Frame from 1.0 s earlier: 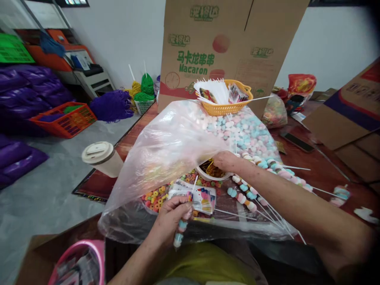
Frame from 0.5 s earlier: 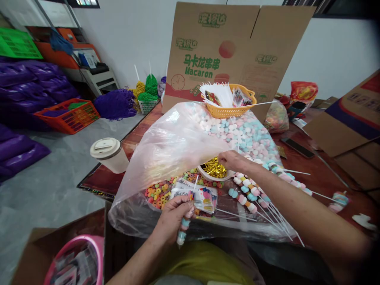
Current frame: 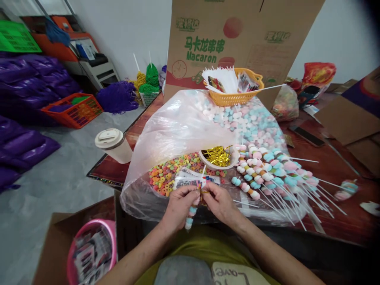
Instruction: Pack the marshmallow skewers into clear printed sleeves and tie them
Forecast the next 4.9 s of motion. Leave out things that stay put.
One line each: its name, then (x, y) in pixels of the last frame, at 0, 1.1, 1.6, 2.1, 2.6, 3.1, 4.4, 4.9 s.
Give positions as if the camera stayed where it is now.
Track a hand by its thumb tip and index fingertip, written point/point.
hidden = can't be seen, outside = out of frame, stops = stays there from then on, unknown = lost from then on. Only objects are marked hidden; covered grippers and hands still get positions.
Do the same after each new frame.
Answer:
sleeved marshmallow skewer: (192, 211) (191, 225) (194, 187) (188, 181) (233, 196) hidden hidden hidden
pink, blue and orange marshmallow skewer: (246, 188) (246, 188) (246, 188) (246, 188) (246, 188) (246, 188) (246, 188) (249, 197)
clear printed sleeve: hidden hidden hidden hidden hidden (203, 185) (209, 188) (211, 189)
gold twist tie: (202, 192) (199, 209) (188, 204) (189, 201) hidden hidden hidden hidden
left hand: (199, 191)/(199, 194) (199, 210)/(199, 212) (169, 174)/(186, 178) (175, 182)/(189, 178) (224, 216)/(215, 221) (199, 175)/(197, 179) (209, 199)/(214, 198) (208, 198)/(210, 198)
right hand: (201, 192)/(205, 200) (201, 212)/(200, 222) (201, 198)/(198, 201) (190, 197)/(196, 211) (229, 204)/(227, 202) (291, 236)/(288, 231) (263, 202)/(262, 200) (291, 219)/(280, 211)

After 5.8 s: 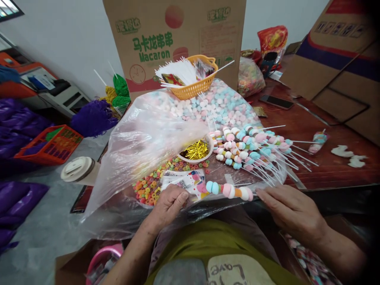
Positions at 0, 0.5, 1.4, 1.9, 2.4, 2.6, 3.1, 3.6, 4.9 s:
pink, blue and orange marshmallow skewer: (229, 191) (233, 184) (232, 195) (232, 198) (234, 195) (235, 194) (222, 199) (219, 215) (212, 205)
clear printed sleeve: (190, 188) (195, 194) (198, 197) (203, 202) (199, 207) (200, 200) (202, 200) (209, 224) hidden
left hand: (186, 194)/(185, 208) (189, 196)/(188, 209) (195, 196)/(186, 204) (197, 200)/(190, 208) (192, 199)/(185, 217) (194, 195)/(186, 213) (202, 197)/(201, 198) (221, 263)/(211, 243) unknown

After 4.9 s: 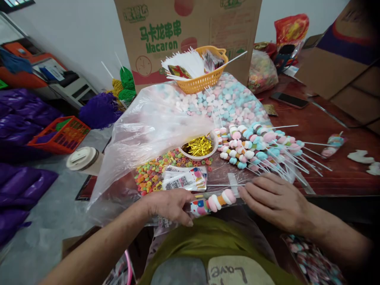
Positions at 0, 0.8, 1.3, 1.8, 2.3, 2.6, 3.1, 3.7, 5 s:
pink, blue and orange marshmallow skewer: (214, 203) (202, 210) (197, 198) (195, 205) (199, 202) (198, 207) (195, 216) (194, 208) (172, 199)
clear printed sleeve: hidden (182, 223) (193, 198) (197, 205) (200, 202) (204, 197) (197, 213) (194, 208) (172, 199)
right hand: (249, 199)/(237, 198) (224, 205)/(223, 210) (223, 197)/(224, 203) (219, 204)/(217, 210) (217, 207)/(218, 214) (211, 199)/(214, 204) (222, 179)/(230, 189) (199, 197)/(204, 201) (205, 149)/(204, 152)

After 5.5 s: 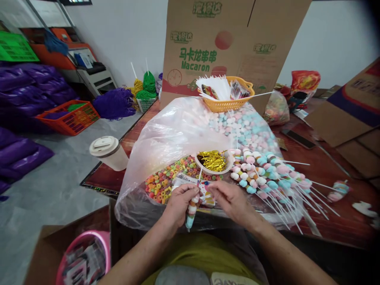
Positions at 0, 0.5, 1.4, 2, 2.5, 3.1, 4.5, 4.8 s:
pink, blue and orange marshmallow skewer: (192, 211) (188, 210) (189, 211) (193, 215) (189, 216) (183, 196) hidden hidden
clear printed sleeve: (192, 211) (188, 210) (189, 211) (193, 215) (189, 216) (183, 196) hidden hidden
gold twist tie: hidden hidden (194, 189) (197, 197) (196, 193) hidden hidden hidden
left hand: (199, 189)/(197, 193) (195, 191)/(193, 196) (197, 192)/(195, 198) (196, 196)/(194, 208) unknown
right hand: (215, 190)/(211, 192) (209, 163)/(212, 162) (205, 194)/(195, 192) (201, 200)/(198, 184) (200, 194)/(201, 201) (186, 215)/(187, 223) outside (223, 206)/(224, 201)

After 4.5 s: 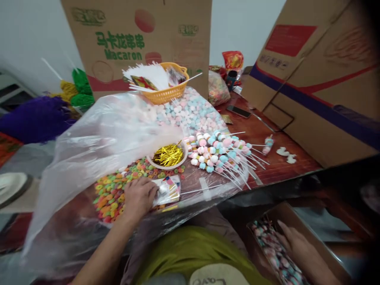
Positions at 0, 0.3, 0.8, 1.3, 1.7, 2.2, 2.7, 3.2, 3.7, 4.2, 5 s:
pink, white and green marshmallow skewer: hidden hidden hidden (203, 161) (185, 177) (198, 179) (195, 196) (196, 191) (196, 200) (192, 201) (184, 199)
clear printed sleeve: (166, 191) (160, 191) (168, 203) (161, 191) (153, 197) (160, 198) (160, 203) (161, 203) (174, 209) (178, 206) (175, 205)
left hand: (157, 188)/(156, 189) (151, 199)/(157, 199) (174, 207)/(171, 215) (156, 201)/(163, 197) (146, 205)/(157, 201) (153, 206)/(159, 217) (153, 205)/(147, 224) (153, 204)/(146, 226) (175, 222)/(170, 207) (183, 218)/(176, 204) (183, 227)/(178, 188)
right hand: (268, 224)/(266, 225) (178, 201)/(180, 196) (177, 202)/(179, 207) (208, 150)/(209, 152) (221, 179)/(212, 176) (236, 184)/(223, 181) (236, 191)/(224, 191) (237, 191)/(224, 188) (232, 191)/(221, 189) (227, 193)/(218, 193) (211, 189)/(210, 195)

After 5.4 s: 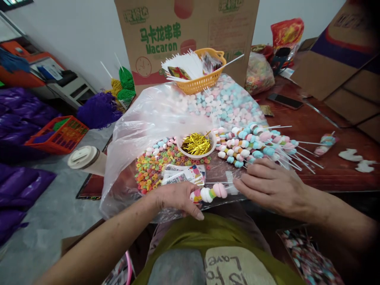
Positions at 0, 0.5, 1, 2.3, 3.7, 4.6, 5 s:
pink, white and green marshmallow skewer: (207, 195) (203, 195) (203, 188) (199, 195) (200, 188) stops
clear printed sleeve: (191, 197) (193, 195) hidden (192, 195) (196, 188) stops
left hand: (205, 220)/(199, 208) (207, 216)/(201, 204) (203, 203)/(206, 175) (204, 216)/(195, 206) (196, 194)/(191, 188) (199, 203)/(197, 194) (202, 195)/(200, 182)
right hand: (248, 188)/(236, 189) (239, 192)/(232, 196) (224, 188)/(232, 195) (232, 191)/(225, 191) (226, 190)/(232, 199) (231, 187)/(227, 190) (222, 185)/(225, 193)

